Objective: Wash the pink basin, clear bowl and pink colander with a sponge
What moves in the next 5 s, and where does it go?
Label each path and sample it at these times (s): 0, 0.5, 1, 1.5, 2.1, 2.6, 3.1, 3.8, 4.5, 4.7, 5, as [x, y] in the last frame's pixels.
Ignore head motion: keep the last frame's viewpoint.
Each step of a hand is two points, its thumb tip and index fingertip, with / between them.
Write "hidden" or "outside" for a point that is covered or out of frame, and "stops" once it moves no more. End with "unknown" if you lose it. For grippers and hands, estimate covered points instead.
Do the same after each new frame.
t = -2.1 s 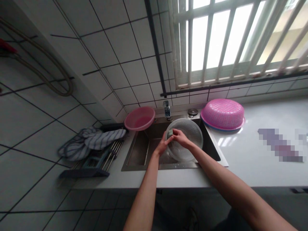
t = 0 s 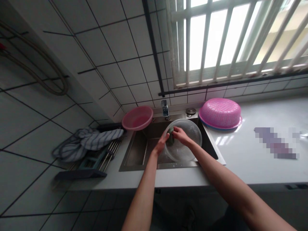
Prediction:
clear plastic bowl: [183, 141] [183, 141] [183, 140] [178, 138] [182, 140] [177, 136] [172, 139] [166, 141] [169, 141] stops
green sponge cloth: [171, 135] [171, 134] [171, 132] [166, 144] [169, 135] [167, 141] [179, 130] [191, 118] [164, 131] [175, 126] [162, 130]
left hand: [168, 133]/[170, 130] [168, 134]/[170, 130] [168, 133]/[170, 130] [166, 133]/[162, 128] [167, 134]/[168, 129] [164, 132]/[163, 127] [165, 132]/[162, 127] [157, 131]/[157, 138] [159, 129]/[161, 136] stops
right hand: [170, 132]/[170, 132] [171, 130]/[171, 131] [170, 131]/[171, 131] [163, 143]/[162, 142] [169, 134]/[167, 134] [168, 138]/[167, 137] [177, 128]/[181, 128] [194, 116]/[191, 117] [165, 141]/[159, 139] [173, 129]/[170, 126] [162, 143]/[157, 139]

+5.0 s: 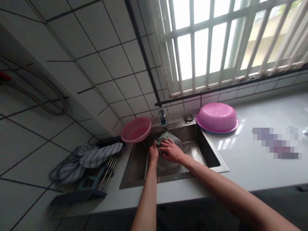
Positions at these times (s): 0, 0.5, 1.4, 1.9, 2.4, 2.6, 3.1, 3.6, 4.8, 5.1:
clear plastic bowl: [169, 150] [177, 149] [170, 151] [170, 152] [171, 151] [173, 150] [175, 148] [172, 155] [170, 152] [175, 147]
green sponge cloth: [162, 139] [180, 135] [161, 138] [163, 138] [165, 137] [172, 135] [175, 134] [165, 142] [166, 138] [180, 131]
left hand: [157, 139]/[160, 146] [171, 148]/[174, 145] [156, 139]/[162, 141] [160, 139]/[162, 141] [160, 139]/[162, 141] [162, 139]/[164, 143] [167, 142]/[169, 144] [163, 140]/[167, 142] [162, 140]/[164, 140] [168, 144]/[171, 143]
right hand: [163, 152]/[158, 149] [179, 136]/[178, 137] [164, 148]/[160, 145] [164, 149]/[160, 145] [165, 146]/[161, 142] [172, 138]/[170, 135] [174, 136]/[172, 132] [166, 148]/[163, 142] [168, 142]/[165, 137] [180, 132]/[179, 130]

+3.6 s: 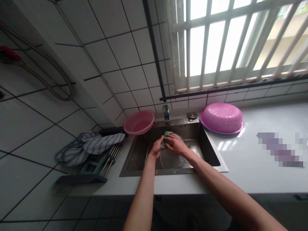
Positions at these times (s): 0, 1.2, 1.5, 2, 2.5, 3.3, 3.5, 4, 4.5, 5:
clear plastic bowl: [172, 151] [171, 148] [176, 143] [170, 152] [172, 148] [173, 146] [174, 144] [171, 151] [173, 146] [172, 143]
green sponge cloth: [167, 137] [168, 134] [182, 128] [167, 137] [168, 136] [170, 134] [174, 132] [167, 137] [178, 128] [183, 130]
left hand: [165, 136]/[168, 138] [164, 135]/[166, 136] [169, 140]/[172, 139] [165, 136]/[168, 136] [163, 136]/[166, 136] [167, 137]/[169, 139] [170, 139]/[171, 139] [166, 136]/[168, 136] [162, 135]/[165, 135] [159, 134]/[163, 134]
right hand: [167, 144]/[164, 138] [170, 138]/[167, 133] [182, 129]/[181, 127] [168, 142]/[164, 137] [169, 141]/[164, 137] [172, 136]/[169, 132] [175, 133]/[172, 129] [167, 143]/[163, 138] [177, 131]/[174, 130] [182, 128]/[178, 130]

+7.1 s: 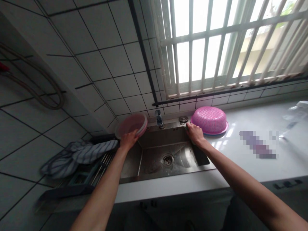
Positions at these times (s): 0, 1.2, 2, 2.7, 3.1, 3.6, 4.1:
green sponge cloth: [188, 127] [226, 105] [177, 136] stops
pink colander: [210, 121] [214, 90] [169, 150] [167, 148] [167, 148] stops
left hand: [138, 135]/[138, 130] [156, 146]/[159, 146] [149, 135]/[149, 129] [155, 114]/[158, 110] [158, 141]/[157, 134] [155, 147]/[154, 138] [155, 145]/[154, 138]
right hand: [188, 130]/[187, 127] [220, 102]/[223, 101] [177, 139]/[176, 140] [177, 138]/[178, 138] [173, 137]/[176, 138] [178, 141]/[174, 136] [180, 139]/[176, 137]

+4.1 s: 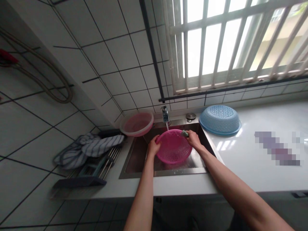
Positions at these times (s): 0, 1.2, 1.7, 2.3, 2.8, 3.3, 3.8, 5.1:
green sponge cloth: [185, 133] [181, 132] [185, 132] [183, 132] [183, 132] [181, 135] [187, 135] [180, 162]
left hand: [161, 142]/[160, 134] [165, 142]/[163, 134] [160, 138]/[157, 132] [167, 117]/[165, 108] [166, 139]/[163, 133] [165, 137]/[163, 136] stops
right hand: [186, 137]/[183, 134] [185, 135]/[181, 134] [188, 136]/[185, 136] [186, 135]/[183, 135] [187, 136]/[182, 133] [181, 134]/[178, 132] [184, 129]/[182, 127] [178, 149]/[182, 149]

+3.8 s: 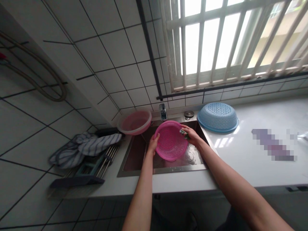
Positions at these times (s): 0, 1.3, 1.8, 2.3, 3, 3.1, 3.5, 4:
green sponge cloth: [184, 133] [178, 160] hidden hidden [179, 145] [175, 139] [178, 140] [174, 147]
pink colander: [171, 141] [169, 144] [167, 144] [167, 145] [173, 145] [173, 145] [177, 146] [180, 144]
left hand: [160, 133]/[160, 133] [161, 134]/[158, 134] [160, 135]/[156, 134] [161, 136]/[157, 135] [163, 135]/[163, 135] [163, 135]/[164, 135] [166, 136]/[168, 136] [166, 135]/[169, 137]
right hand: [181, 128]/[180, 125] [176, 147]/[180, 147] unknown

